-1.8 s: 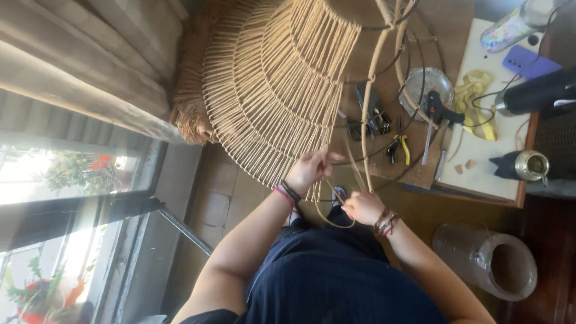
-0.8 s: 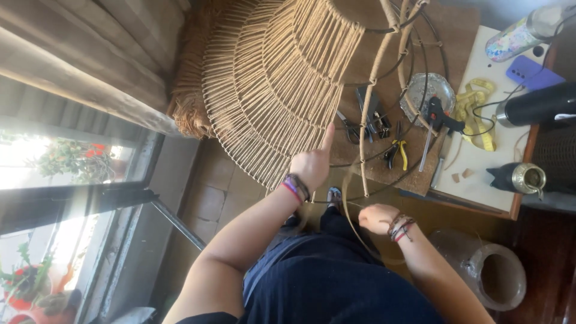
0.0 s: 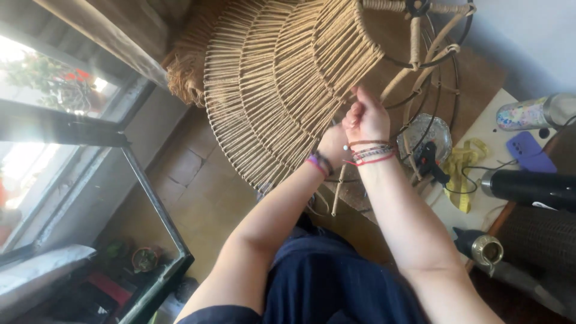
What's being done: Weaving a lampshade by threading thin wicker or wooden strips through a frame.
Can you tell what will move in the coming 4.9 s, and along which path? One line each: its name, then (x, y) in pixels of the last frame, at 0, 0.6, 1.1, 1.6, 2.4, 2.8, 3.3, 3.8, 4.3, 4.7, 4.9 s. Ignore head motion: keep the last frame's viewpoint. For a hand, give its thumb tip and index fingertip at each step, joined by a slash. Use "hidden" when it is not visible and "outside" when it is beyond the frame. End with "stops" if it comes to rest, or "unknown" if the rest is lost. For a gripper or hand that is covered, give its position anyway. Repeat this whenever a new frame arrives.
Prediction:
thin tan wicker strand: (317, 209) (319, 185) (327, 211) (411, 103) (448, 139) (352, 88) (374, 132) (171, 12) (425, 129) (336, 215) (353, 208)
left hand: (355, 136)/(354, 137) (387, 68)/(372, 74) (362, 93)/(351, 105) (318, 156)/(312, 152) (326, 149)/(341, 118) (318, 143)/(340, 111) (342, 123)/(356, 86) (366, 130)/(358, 124) (323, 160)/(329, 155) (313, 93)/(322, 80) (368, 81)/(371, 52)
right hand: (364, 89)/(356, 92) (359, 93)/(354, 94) (373, 94)/(361, 99) (405, 171)/(379, 165) (365, 178)/(385, 189) (333, 172)/(327, 163) (387, 84)/(358, 75) (370, 78)/(362, 67) (317, 146)/(315, 146) (345, 164)/(347, 156) (359, 198)/(356, 196)

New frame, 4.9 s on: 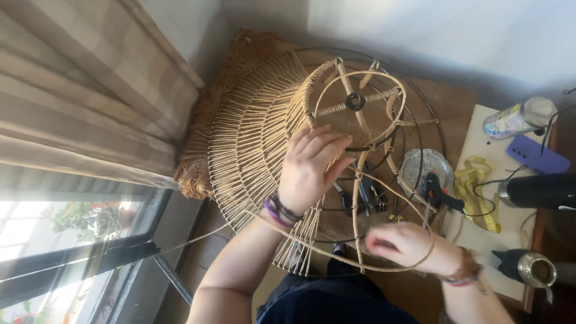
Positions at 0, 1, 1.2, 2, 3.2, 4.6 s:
thin tan wicker strand: (373, 267) (385, 285) (387, 196) (336, 234) (343, 239) (375, 249)
left hand: (353, 158)/(348, 137) (362, 224)/(354, 205) (363, 262)/(345, 270) (333, 190)/(351, 207) (318, 181)/(331, 192) (350, 178)/(360, 183)
right hand: (376, 249)/(373, 248) (371, 122)/(364, 124) (385, 151)/(375, 149) (357, 251)/(357, 257) (355, 241)/(350, 229) (353, 190)/(347, 187)

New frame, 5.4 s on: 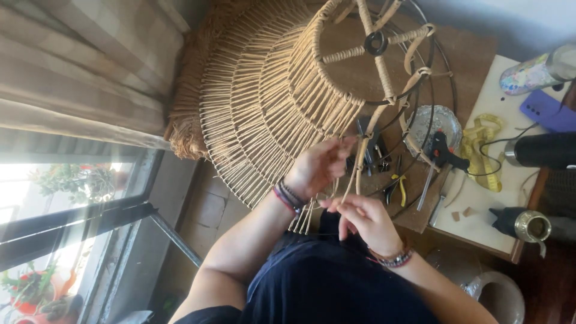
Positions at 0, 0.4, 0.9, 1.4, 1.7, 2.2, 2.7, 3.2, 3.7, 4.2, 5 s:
thin tan wicker strand: (333, 193) (336, 238) (357, 223) (337, 255) (364, 237) (366, 217) (388, 194) (387, 194) (334, 257) (352, 223) (315, 269)
left hand: (334, 135)/(353, 135) (325, 165)/(336, 173) (332, 189)/(320, 194) (321, 182)/(331, 192) (323, 177)/(336, 187) (323, 171)/(329, 182) (347, 171)/(346, 171) (328, 177)/(340, 180) (319, 200)/(330, 207) (329, 213)/(323, 216) (313, 212)/(322, 215)
right hand: (338, 207)/(328, 207) (350, 216)/(349, 220) (400, 193)/(365, 181) (354, 245)/(357, 243) (347, 191)/(343, 186) (326, 168)/(331, 176) (334, 164)/(335, 161) (370, 240)/(357, 245) (348, 238)/(341, 236) (387, 194)/(364, 194) (323, 183)/(325, 178)

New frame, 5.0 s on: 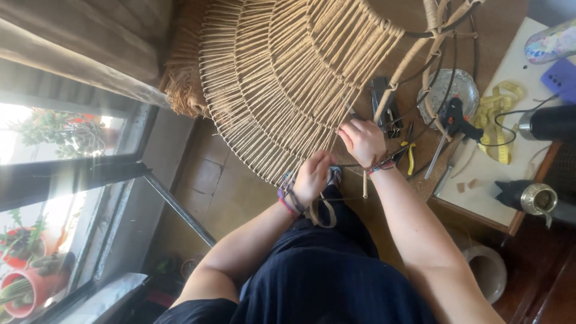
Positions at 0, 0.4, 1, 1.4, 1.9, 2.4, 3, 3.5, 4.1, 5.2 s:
thin tan wicker strand: (324, 216) (319, 214) (340, 183) (357, 204) (364, 165) (360, 161) (338, 257) (327, 264) (324, 240) (321, 270)
left hand: (327, 158)/(336, 162) (320, 168)/(325, 171) (312, 163)/(316, 163) (328, 162)/(331, 164) (320, 149)/(330, 157) (323, 181)/(332, 186) (313, 203)/(322, 206) (311, 200)/(319, 203) (312, 192)/(316, 198) (307, 187)/(312, 185)
right hand: (338, 130)/(340, 127) (340, 135)/(339, 127) (333, 158)/(329, 157) (320, 170)/(322, 171) (350, 186)/(345, 199) (384, 183)/(376, 176) (336, 228)/(333, 228) (341, 242)/(339, 234) (319, 205)/(319, 206) (345, 245)/(341, 234)

